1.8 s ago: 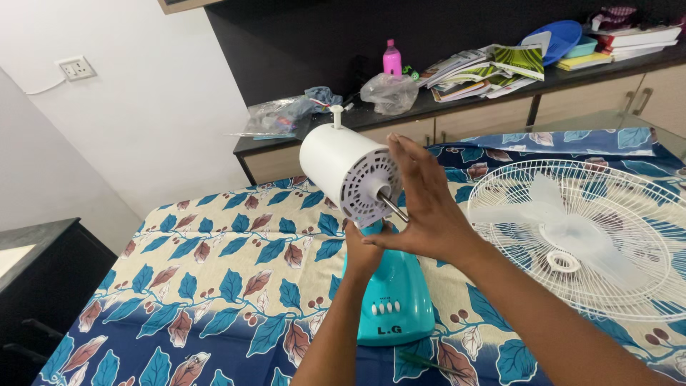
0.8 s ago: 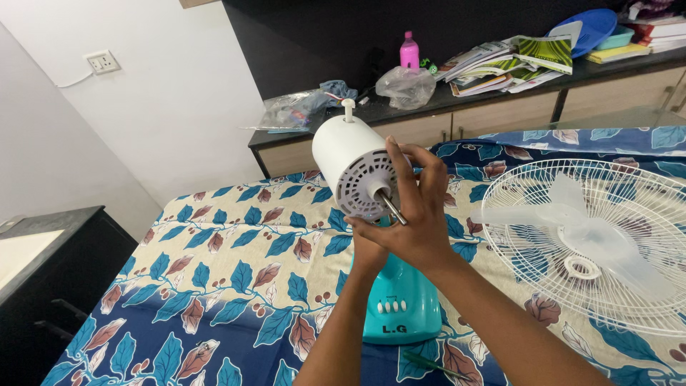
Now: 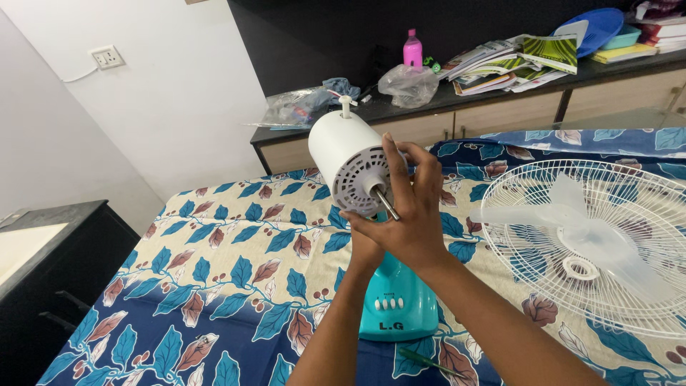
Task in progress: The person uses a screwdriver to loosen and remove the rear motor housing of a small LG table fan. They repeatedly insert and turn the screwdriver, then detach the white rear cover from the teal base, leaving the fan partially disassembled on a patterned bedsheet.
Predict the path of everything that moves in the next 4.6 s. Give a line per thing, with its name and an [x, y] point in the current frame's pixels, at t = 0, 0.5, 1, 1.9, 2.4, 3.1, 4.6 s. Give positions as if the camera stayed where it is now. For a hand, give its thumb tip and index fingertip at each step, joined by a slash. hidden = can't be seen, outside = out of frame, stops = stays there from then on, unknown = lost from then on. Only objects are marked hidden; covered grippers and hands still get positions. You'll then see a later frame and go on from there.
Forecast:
left hand: [396, 212]/[377, 186] [381, 294]/[361, 259] [211, 339]/[208, 333] [203, 340]/[202, 327] [302, 312]/[294, 299] [427, 278]/[413, 265] [445, 296]/[434, 277]
right hand: [341, 221]/[385, 142] [349, 224]/[394, 139] [369, 238]/[436, 163] [434, 281]/[451, 247] [433, 287]/[444, 256] [433, 295]/[430, 276] [445, 280]/[441, 277]

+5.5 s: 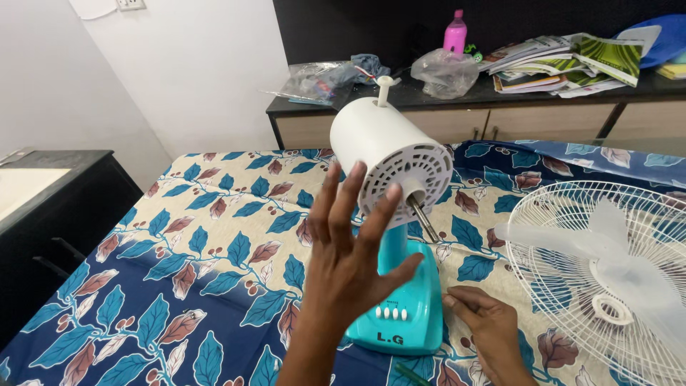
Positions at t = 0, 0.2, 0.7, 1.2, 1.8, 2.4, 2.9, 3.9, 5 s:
small metal screw: hidden hidden hidden hidden hidden [439, 230] [412, 187] [407, 174] [403, 172]
left hand: [419, 258]/[390, 199] [408, 242]/[386, 149] [401, 215]/[379, 154] [404, 220]/[376, 152] [401, 224]/[382, 154] [397, 229]/[378, 154] [399, 219]/[381, 151] [402, 212]/[367, 151] [404, 214]/[369, 153]
right hand: [449, 303]/[449, 292] [450, 299]/[448, 288] [450, 303]/[449, 293] [443, 306]/[443, 300] [443, 305]/[445, 306] [449, 241]/[447, 221] [418, 204]/[417, 182] [414, 184]/[415, 165] [408, 180]/[412, 161]

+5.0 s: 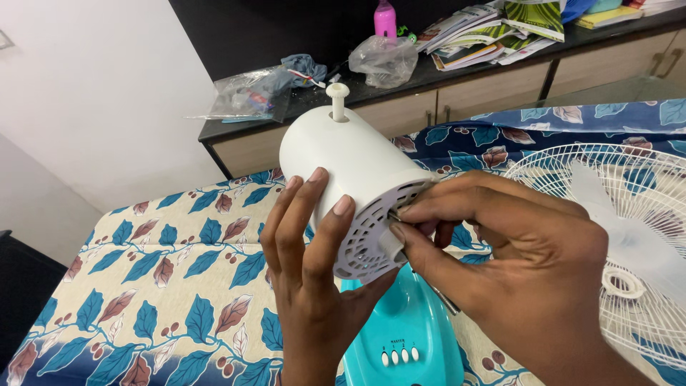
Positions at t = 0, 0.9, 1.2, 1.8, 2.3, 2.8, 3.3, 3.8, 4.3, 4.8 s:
green-handled screwdriver: hidden hidden hidden hidden hidden hidden hidden hidden outside [496, 281]
left hand: [402, 261]/[342, 208] [406, 264]/[343, 206] [404, 266]/[346, 205] [404, 264]/[346, 206] [399, 263]/[343, 208] [400, 266]/[346, 207] [400, 267]/[349, 207] [401, 275]/[348, 215] stops
right hand: [408, 231]/[407, 206] [413, 237]/[413, 211] [400, 242]/[403, 215] [399, 237]/[401, 214] [398, 236]/[397, 213] [403, 236]/[412, 212] [402, 232]/[419, 223] outside outside [500, 315]/[507, 265]

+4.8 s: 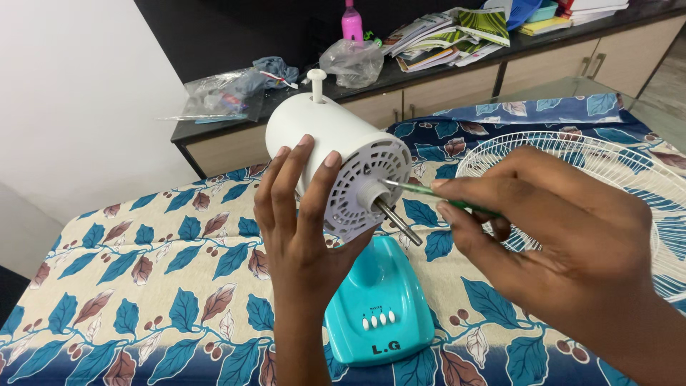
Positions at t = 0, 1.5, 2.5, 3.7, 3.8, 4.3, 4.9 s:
green-handled screwdriver: [439, 194] [405, 199] [416, 206] [428, 205] [425, 204] [415, 199] [407, 194]
small metal screw: [368, 168] [366, 174] [375, 180] [375, 177] [374, 177] [375, 176] hidden
left hand: [377, 223]/[332, 161] [382, 222]/[333, 164] [382, 231]/[346, 171] stops
right hand: [443, 219]/[445, 181] [413, 223]/[425, 194] [426, 225]/[431, 197] [425, 222]/[429, 200] [426, 222]/[431, 200] [426, 222]/[437, 211] [420, 214]/[446, 220]

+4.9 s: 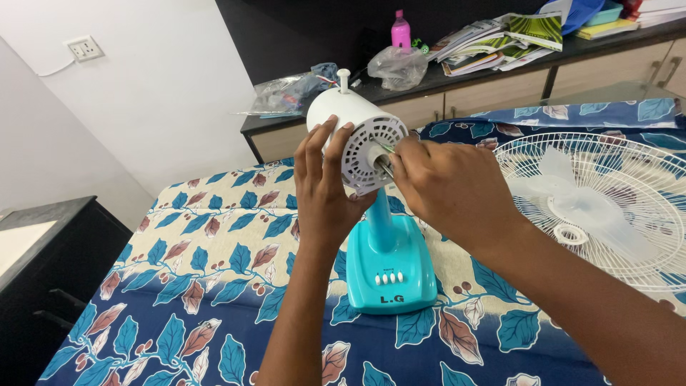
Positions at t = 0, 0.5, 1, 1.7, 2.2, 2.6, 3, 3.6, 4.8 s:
green-handled screwdriver: [389, 148] [385, 148] [385, 147] [387, 149] [394, 154] [389, 152] [391, 153] [404, 159] [391, 150]
right hand: [397, 162]/[416, 168] [393, 162]/[412, 163] [398, 165]/[406, 157] [398, 165]/[411, 161] [397, 166]/[407, 153] [394, 161]/[412, 160] [405, 171]/[407, 151] [401, 166]/[410, 155] [406, 166]/[405, 146]

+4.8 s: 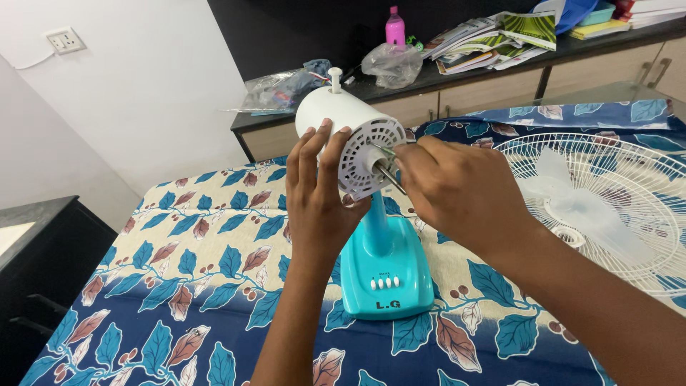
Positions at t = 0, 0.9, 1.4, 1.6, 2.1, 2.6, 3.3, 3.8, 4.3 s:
green-handled screwdriver: [390, 153] [389, 154] [413, 167] [409, 166] [388, 156] [409, 159] [396, 154] [414, 162] [399, 154]
left hand: [367, 194]/[345, 133] [375, 196]/[345, 133] [373, 65]/[353, 46] [378, 83]/[361, 82] [376, 91]/[358, 91] [376, 92]/[358, 90] [371, 88]/[357, 89] [370, 90]/[357, 90] [366, 84]/[353, 91]
right hand: [406, 170]/[405, 150] [400, 169]/[399, 151] [407, 172]/[413, 164] [404, 171]/[408, 161] [394, 174]/[403, 160] [397, 157]/[397, 171] [423, 167]/[411, 144] [408, 164]/[402, 163] [407, 171]/[414, 152]

